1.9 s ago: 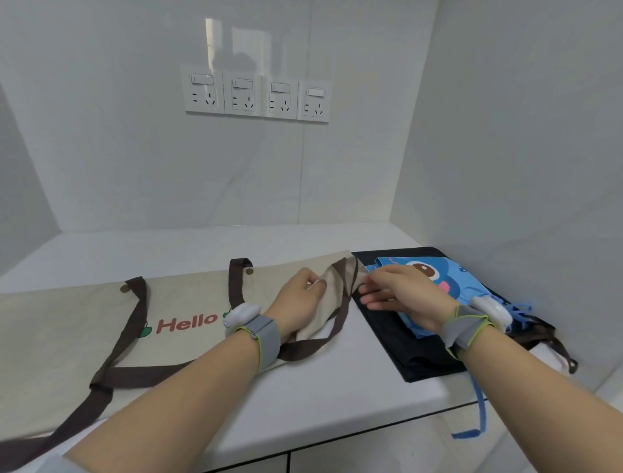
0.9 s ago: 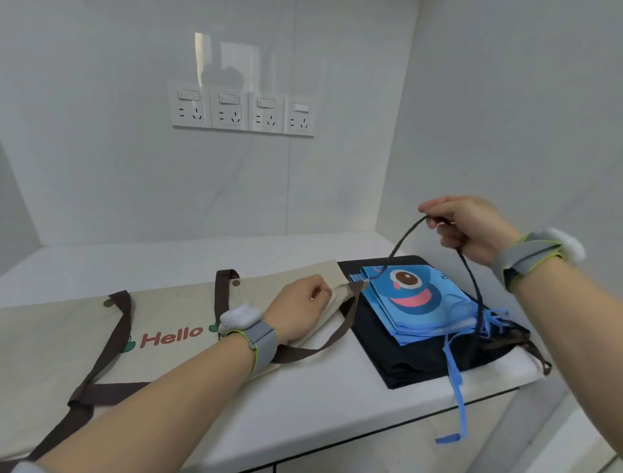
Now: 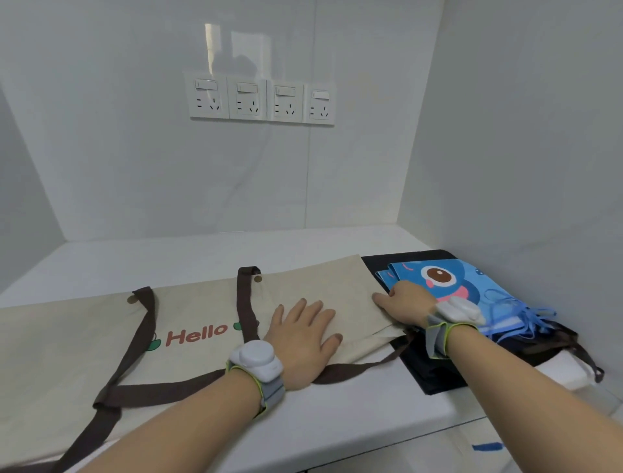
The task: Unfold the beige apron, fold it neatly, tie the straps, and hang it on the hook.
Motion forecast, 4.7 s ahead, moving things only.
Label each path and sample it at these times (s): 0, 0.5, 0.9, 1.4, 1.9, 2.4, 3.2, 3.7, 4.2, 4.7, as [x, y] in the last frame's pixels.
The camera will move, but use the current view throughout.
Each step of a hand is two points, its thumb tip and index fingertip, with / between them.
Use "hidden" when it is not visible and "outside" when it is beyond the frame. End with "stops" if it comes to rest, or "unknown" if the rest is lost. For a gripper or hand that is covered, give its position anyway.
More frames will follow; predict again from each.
beige apron with brown straps: [190, 346] [199, 342] [263, 327] [266, 338] [210, 320] [188, 344] [202, 342] [199, 352] [158, 337] [130, 331]
left hand: [336, 331]/[332, 306] [337, 320]/[332, 301] [361, 325]/[353, 297] [221, 305]/[218, 300] [56, 351]/[69, 324] [26, 345]/[58, 314] [156, 343]/[165, 322] [181, 310]/[178, 288] [150, 304]/[146, 284] [194, 363]/[191, 360]
right hand: [374, 293]/[394, 308] [386, 279]/[396, 292] [460, 272]/[462, 286] [307, 227]/[314, 236] [85, 326]/[95, 337] [61, 348]/[94, 363] [233, 289]/[198, 293] [216, 294]/[225, 282] [242, 296]/[228, 290] [221, 412]/[221, 406]

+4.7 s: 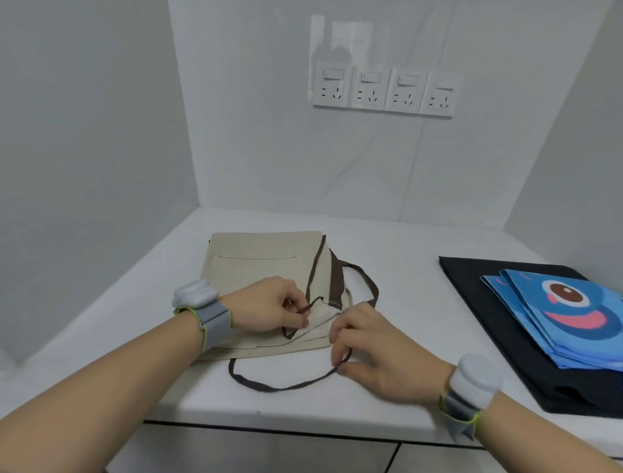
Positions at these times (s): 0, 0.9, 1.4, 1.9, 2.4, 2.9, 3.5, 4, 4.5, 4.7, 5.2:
beige apron with brown straps: [268, 283] [272, 281] [275, 280] [268, 280] [273, 282] [272, 284] [278, 300] [274, 283] [274, 293] [275, 293] [268, 288]
left hand: [311, 322]/[307, 319] [384, 278]/[405, 285] [405, 304]/[412, 307] [377, 296]/[388, 302] [336, 284]/[358, 293] [382, 290]/[374, 306] [316, 227]/[306, 235] [338, 291]/[349, 285] [314, 277]/[307, 287] [308, 271]/[305, 280] [342, 293]/[350, 290]
right hand: [336, 367]/[336, 363] [487, 300]/[490, 290] [427, 217]/[427, 205] [383, 287]/[376, 288] [376, 281]/[366, 290] [387, 291]/[385, 300] [386, 297]/[392, 312] [383, 301]/[385, 314] [421, 304]/[436, 320] [417, 302]/[419, 300] [371, 301]/[369, 306]

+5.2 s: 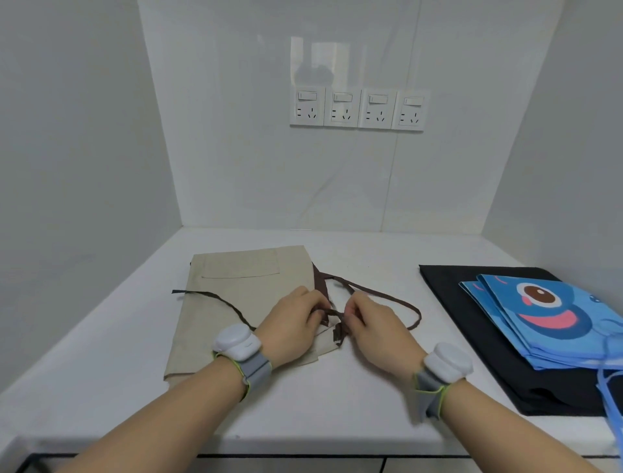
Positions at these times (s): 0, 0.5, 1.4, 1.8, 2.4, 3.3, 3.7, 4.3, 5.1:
beige apron with brown straps: [248, 307] [256, 303] [261, 307] [258, 302] [256, 304] [262, 304] [260, 305] [257, 301] [259, 312]
left hand: [322, 308]/[330, 304] [306, 307]/[304, 315] [291, 295]/[306, 302] [356, 314]/[348, 326] [362, 324]/[347, 341] [307, 304]/[296, 311] [295, 305]/[290, 309] [315, 290]/[319, 295] [363, 308]/[386, 303]
right hand: [351, 314]/[349, 320] [358, 319]/[385, 324] [382, 335]/[398, 342] [370, 356]/[361, 352] [351, 329]/[346, 322] [391, 335]/[394, 340] [390, 323]/[388, 329] [378, 309]/[382, 303] [383, 315]/[368, 315]

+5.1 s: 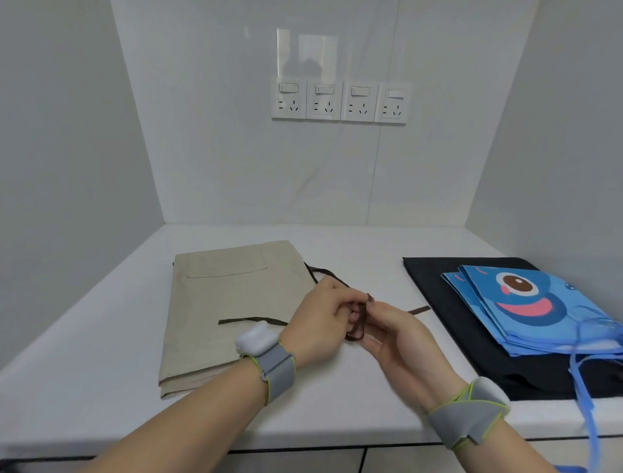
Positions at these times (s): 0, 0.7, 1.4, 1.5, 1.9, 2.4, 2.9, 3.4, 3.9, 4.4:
beige apron with brown straps: [238, 307] [277, 322] [285, 331] [277, 345] [240, 368] [231, 276] [229, 127] [213, 63] [229, 65] [246, 87]
left hand: [343, 301]/[367, 295] [312, 280]/[325, 275] [305, 271]/[294, 262] [290, 278]/[277, 271] [221, 289]/[211, 290] [207, 206]/[215, 200] [173, 64]/[179, 56] outside outside [189, 15]/[192, 14]
right hand: [364, 307]/[349, 308] [386, 291]/[394, 288] [375, 248]/[369, 240] [362, 252]/[357, 241] [284, 250]/[289, 240] [274, 136]/[270, 126] outside outside outside outside

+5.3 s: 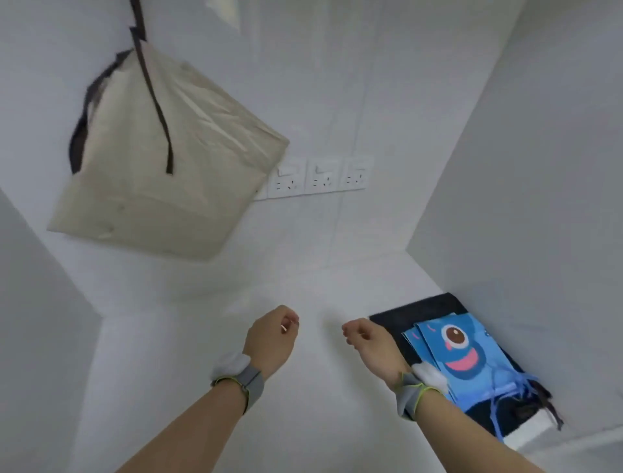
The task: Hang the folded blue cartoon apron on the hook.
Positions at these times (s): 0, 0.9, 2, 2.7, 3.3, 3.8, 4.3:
folded blue cartoon apron: [465, 356] [475, 348] [301, 366] [235, 393] [241, 386] [244, 387] [248, 389]
left hand: [293, 321]/[298, 321] [437, 366]/[438, 353] [271, 388]/[270, 388] [252, 405]/[255, 393] [278, 384]/[274, 387] [298, 382]/[302, 379] [297, 376]/[299, 372]
right hand: [350, 333]/[340, 332] [450, 373]/[442, 351] [314, 404]/[299, 375] [321, 396]/[317, 388] [307, 383]/[309, 379] [309, 375]/[304, 371] [300, 396]/[301, 390]

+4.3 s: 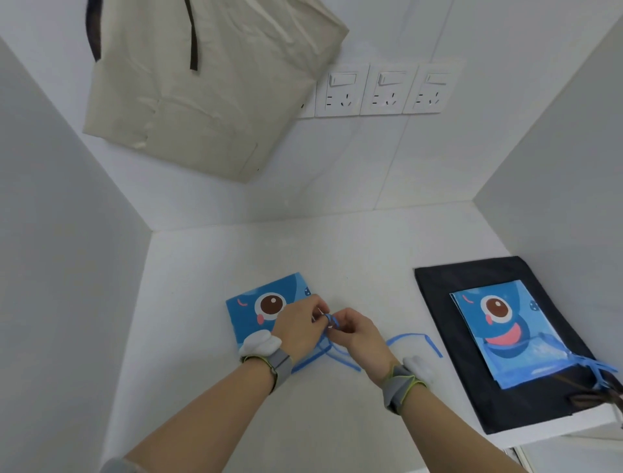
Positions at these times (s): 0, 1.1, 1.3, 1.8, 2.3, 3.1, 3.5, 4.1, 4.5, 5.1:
folded blue cartoon apron: [274, 317] [320, 351] [353, 306] [281, 168] [270, 46] [290, 56] [263, 24] stops
folded blue cartoon apron: [508, 332] [508, 332] [508, 332] hidden hidden hidden hidden [541, 327] [546, 325] [553, 315]
left hand: [326, 314]/[328, 310] [357, 313]/[357, 311] [363, 268]/[355, 265] [244, 30]/outside outside outside [285, 47]/[286, 25] [446, 318]/[444, 311] [487, 344]/[462, 331] [495, 330]/[496, 328]
right hand: [327, 333]/[328, 327] [384, 308]/[377, 304] [403, 242]/[389, 236] outside outside outside [332, 18]/[319, 9] [505, 344]/[502, 325] [510, 359]/[503, 337] [518, 353]/[510, 321]

